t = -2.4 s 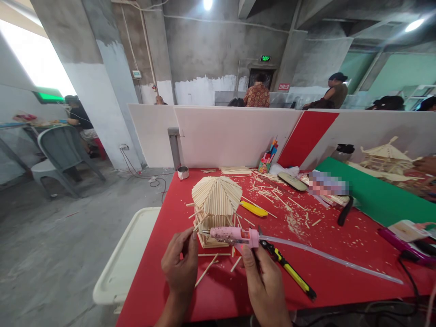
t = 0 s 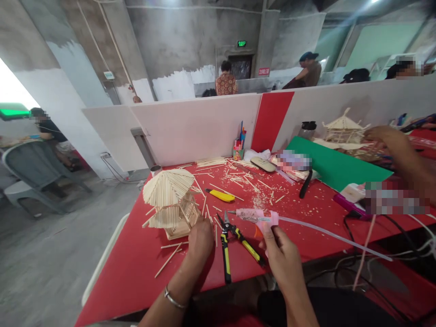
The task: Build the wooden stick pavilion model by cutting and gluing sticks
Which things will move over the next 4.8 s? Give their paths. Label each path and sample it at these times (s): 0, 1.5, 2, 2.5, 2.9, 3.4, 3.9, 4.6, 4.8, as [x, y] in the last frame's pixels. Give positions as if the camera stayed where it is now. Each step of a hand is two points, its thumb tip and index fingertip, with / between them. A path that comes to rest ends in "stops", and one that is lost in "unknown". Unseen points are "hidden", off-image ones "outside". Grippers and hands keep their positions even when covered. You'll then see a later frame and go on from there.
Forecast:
pink hot glue gun: [259, 218] [255, 224] [228, 228] [225, 220] [251, 221] [267, 220] [270, 223] stops
black and yellow cutting pliers: [232, 237] [232, 237] [232, 237] [232, 237] [232, 237] [232, 237] [228, 235] [220, 267] [216, 266]
short wooden stick piece: hidden hidden [162, 254] [155, 244] [193, 245] [200, 244] [196, 245] [198, 245] [199, 249]
left hand: [207, 225]/[210, 228] [214, 228]/[220, 228] [163, 257]/[167, 259] [156, 246]/[160, 251] [196, 246]/[195, 254] [201, 247]/[201, 256] [197, 245]/[198, 254] [201, 246]/[201, 252] [204, 249]/[201, 254]
right hand: [265, 225]/[260, 235] [261, 234]/[257, 247] [231, 240]/[230, 251] [225, 231]/[228, 241] [247, 230]/[250, 233] [269, 229]/[273, 220] [236, 253]/[244, 230] [230, 309]/[230, 257] [231, 307]/[229, 258]

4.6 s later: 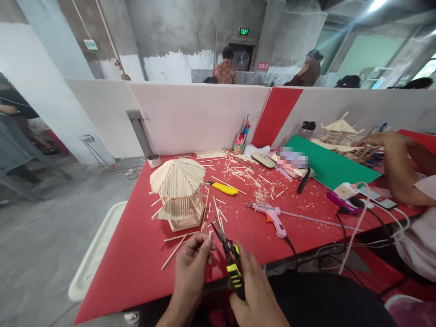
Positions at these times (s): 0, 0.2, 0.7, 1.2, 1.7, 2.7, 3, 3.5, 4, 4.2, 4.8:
black and yellow cutting pliers: [231, 257] [226, 256] [225, 254] [228, 256] [248, 244] [248, 245] [234, 252] [216, 251] [216, 254] [216, 255] [223, 259]
short wooden stick piece: [210, 236] [212, 241] [211, 239] [215, 237] [218, 232] [225, 224] [214, 229] [197, 230] [197, 233] [197, 234] [200, 241]
left hand: [214, 237]/[212, 243] [218, 240]/[213, 245] [218, 240]/[214, 245] [221, 240]/[220, 245] [212, 221]/[212, 227] [228, 227]/[227, 233] [217, 236]/[211, 229] [206, 236]/[203, 239] [206, 240]/[204, 244] [207, 241]/[205, 246] [211, 248]/[211, 257]
right hand: [238, 295]/[236, 247] [238, 293]/[235, 248] [234, 285]/[229, 249] [238, 285]/[233, 248] [253, 268]/[253, 233] [255, 273]/[254, 233] [244, 284]/[241, 241] [225, 282]/[227, 239] [225, 289]/[226, 245] [226, 285]/[226, 246] [233, 282]/[233, 247]

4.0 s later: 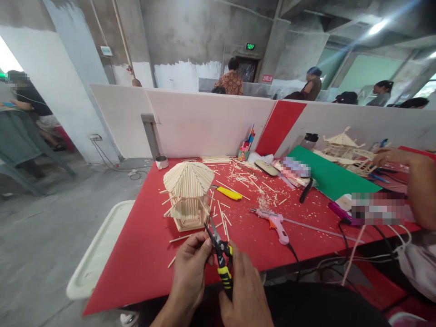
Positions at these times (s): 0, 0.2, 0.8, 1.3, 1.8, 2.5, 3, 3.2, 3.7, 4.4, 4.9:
black and yellow cutting pliers: [222, 254] [222, 255] [229, 258] [226, 261] [243, 250] [238, 235] stops
short wooden stick piece: [207, 231] [208, 232] [210, 239] [206, 242] [211, 240] [208, 238] [210, 239] [210, 239] [212, 237] [207, 240] [183, 236]
left hand: [216, 238]/[213, 242] [218, 239]/[214, 244] [220, 245]/[220, 254] [210, 249]/[212, 267] [215, 240]/[214, 247] [213, 242]/[215, 246] [213, 241]/[212, 250] [214, 241]/[213, 251] [214, 239]/[213, 244] [208, 243]/[209, 250] [183, 235]/[187, 237]
right hand: [230, 291]/[232, 247] [231, 287]/[232, 247] [238, 283]/[239, 248] [236, 291]/[237, 252] [242, 270]/[247, 239] [211, 235]/[209, 244] [215, 239]/[207, 238] [216, 239]/[206, 241] [218, 236]/[209, 233] [211, 238]/[208, 249] [188, 240]/[181, 235]

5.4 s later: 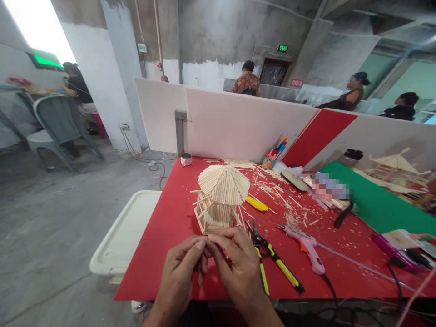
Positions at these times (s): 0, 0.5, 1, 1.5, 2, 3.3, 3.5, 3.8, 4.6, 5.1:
yellow utility knife: [257, 203] [257, 203] [257, 203] [257, 203] [257, 203] [257, 203] [257, 203] [257, 203] [257, 203] [248, 194]
short wooden stick piece: [206, 238] [205, 225] [202, 221] [201, 220] [201, 219] [199, 220] [197, 228] [215, 239] [258, 246] [254, 243]
left hand: [207, 241]/[214, 248] [196, 230]/[195, 227] [194, 225]/[201, 224] [193, 226]/[202, 223] [193, 226]/[202, 223] [191, 228]/[201, 224] [190, 233]/[199, 236] [216, 242]/[215, 253] [264, 250]/[260, 251] [264, 246]/[259, 259]
right hand: [214, 244]/[208, 236] [212, 234]/[208, 224] [207, 227]/[204, 218] [206, 228]/[203, 219] [207, 224]/[205, 217] [206, 229]/[202, 220] [203, 239]/[199, 229] [225, 249]/[217, 241] [265, 243]/[257, 254] [245, 197]/[248, 191]

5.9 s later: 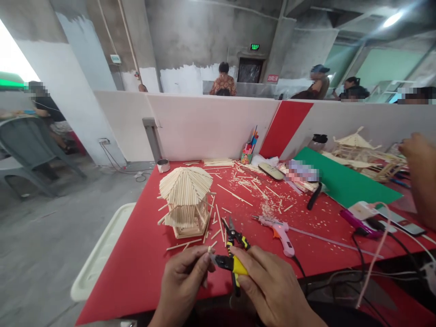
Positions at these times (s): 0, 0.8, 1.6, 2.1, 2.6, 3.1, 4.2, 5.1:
yellow utility knife: [238, 266] [230, 272] [224, 281] [229, 280] [229, 281] [248, 262] [216, 283] [218, 280]
short wooden stick piece: [209, 251] [199, 262] [201, 268] [207, 264] [204, 263] [197, 272] [191, 262] [193, 261]
left hand: [215, 256]/[215, 253] [201, 265]/[203, 286] [204, 270]/[207, 286] [209, 265]/[211, 276] [204, 267]/[210, 275] [197, 272]/[202, 275] [191, 266]/[195, 267] [192, 269]/[196, 270]
right hand: [241, 279]/[231, 251] [232, 281]/[223, 251] [224, 292]/[222, 264] [231, 290]/[230, 262] [230, 294]/[224, 263] [245, 276]/[240, 251] [218, 295]/[213, 264] [215, 291]/[208, 265]

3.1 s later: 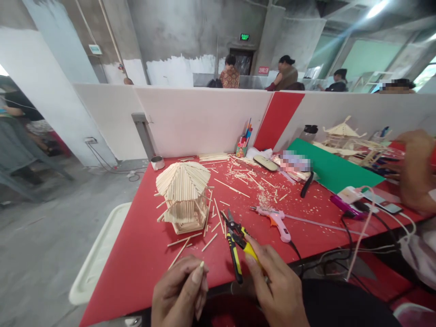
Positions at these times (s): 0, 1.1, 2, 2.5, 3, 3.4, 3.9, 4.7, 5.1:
yellow utility knife: [250, 250] [220, 272] [222, 270] [222, 270] [223, 271] [244, 221] [225, 197] stops
short wooden stick piece: [202, 264] [195, 255] [196, 254] [197, 254] [198, 256] [191, 258] [198, 243] [200, 244] [177, 239]
left hand: [201, 264]/[206, 267] [195, 259]/[199, 259] [195, 261]/[200, 263] [197, 262]/[203, 264] [197, 262]/[202, 265] [190, 264]/[195, 263] [196, 244]/[202, 251] [200, 249]/[201, 253] [178, 241]/[181, 246]
right hand: [248, 264]/[242, 240] [223, 284]/[216, 255] [220, 280]/[212, 256] [220, 280]/[213, 257] [222, 282]/[214, 257] [241, 225]/[244, 212] [214, 229]/[207, 228] [275, 227]/[278, 217] [283, 225]/[281, 226]

